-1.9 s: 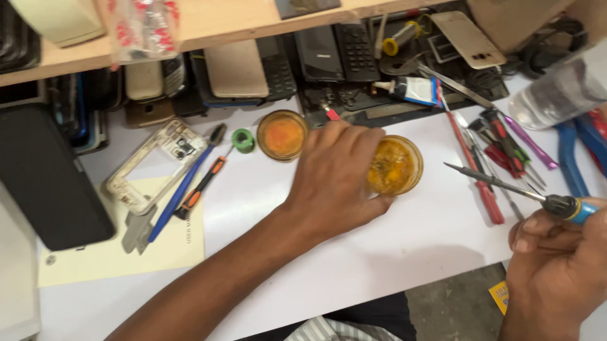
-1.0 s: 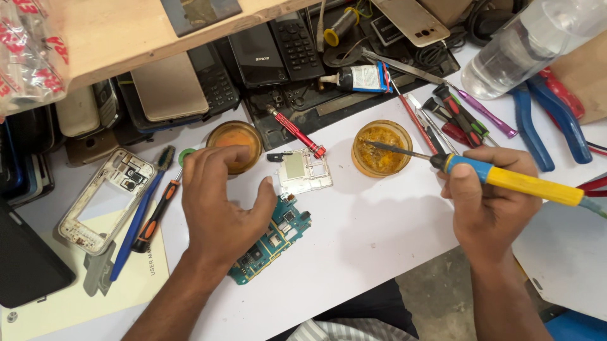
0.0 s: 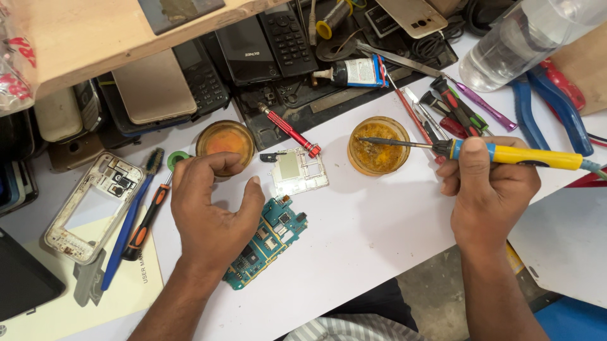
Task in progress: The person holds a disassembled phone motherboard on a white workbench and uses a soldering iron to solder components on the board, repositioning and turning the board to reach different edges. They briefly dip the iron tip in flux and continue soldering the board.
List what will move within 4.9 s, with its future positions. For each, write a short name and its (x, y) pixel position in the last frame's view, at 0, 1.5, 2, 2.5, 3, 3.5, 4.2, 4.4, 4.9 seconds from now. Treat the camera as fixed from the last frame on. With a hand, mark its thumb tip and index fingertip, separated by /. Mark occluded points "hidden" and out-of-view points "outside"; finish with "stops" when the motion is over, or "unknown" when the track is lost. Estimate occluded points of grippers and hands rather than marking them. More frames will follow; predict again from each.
blue and yellow soldering iron: (448, 149) (462, 145) (471, 177) (456, 203) (422, 221) (412, 222) (431, 221) (428, 224) (422, 228)
left hand: (252, 183)/(237, 160) (255, 185)/(241, 164) (277, 201)/(259, 201) (271, 219)/(254, 197) (274, 239)/(263, 201) (260, 237)/(263, 196) (265, 241)/(263, 202) stops
right hand: (476, 137)/(466, 153) (495, 128)/(474, 155) (514, 161)/(486, 188) (502, 194)/(467, 212) (445, 224)/(445, 213) (434, 230)/(438, 210) (447, 226)/(438, 220) (448, 229)/(440, 219) (444, 229)/(440, 213)

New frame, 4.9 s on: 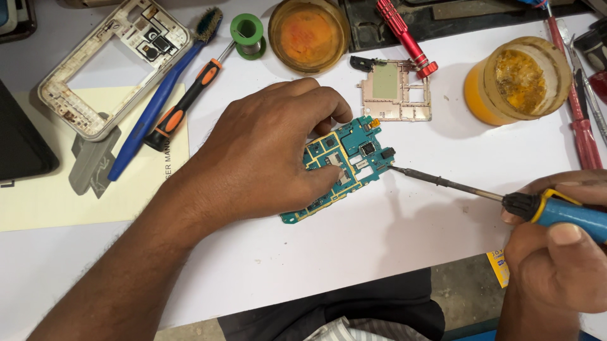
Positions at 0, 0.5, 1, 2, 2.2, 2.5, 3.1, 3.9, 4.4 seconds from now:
blue and yellow soldering iron: (524, 207) (524, 206) (524, 206) (515, 192) (502, 170) (483, 147) (480, 130) (511, 187) (518, 198)
left hand: (331, 172)/(337, 129) (332, 171)/(339, 127) (329, 170)/(338, 127) (331, 171)/(340, 124) (341, 164)/(339, 121) (343, 117)/(330, 101) (341, 99)/(326, 85) (369, 182)/(364, 119) (371, 191)/(366, 123)
right hand: (566, 212)/(556, 192) (561, 211)/(557, 194) (557, 208)/(562, 207) (547, 199)/(521, 203) (530, 177)/(507, 178) (507, 132)/(499, 123) (483, 96)/(474, 95) (547, 196)/(553, 190) (558, 209)/(557, 197)

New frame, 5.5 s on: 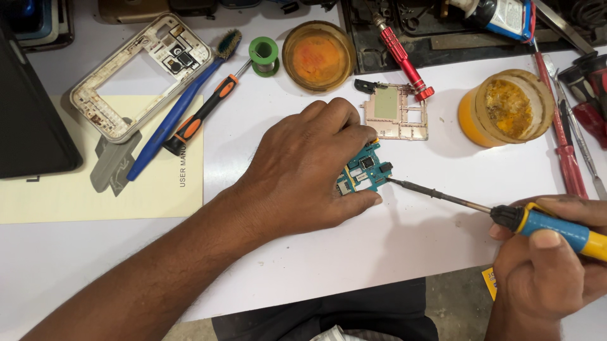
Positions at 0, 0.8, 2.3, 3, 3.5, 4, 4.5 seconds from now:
blue and yellow soldering iron: (509, 218) (524, 218) (502, 235) stops
left hand: (371, 204)/(367, 139) (365, 191)/(362, 137) (356, 182)/(358, 160) stops
right hand: (547, 226)/(543, 216) (551, 232)/(548, 220) (510, 229)/(528, 231) (501, 227)/(524, 218) (516, 228)/(527, 224) (512, 228)/(524, 226) (524, 230)/(526, 231)

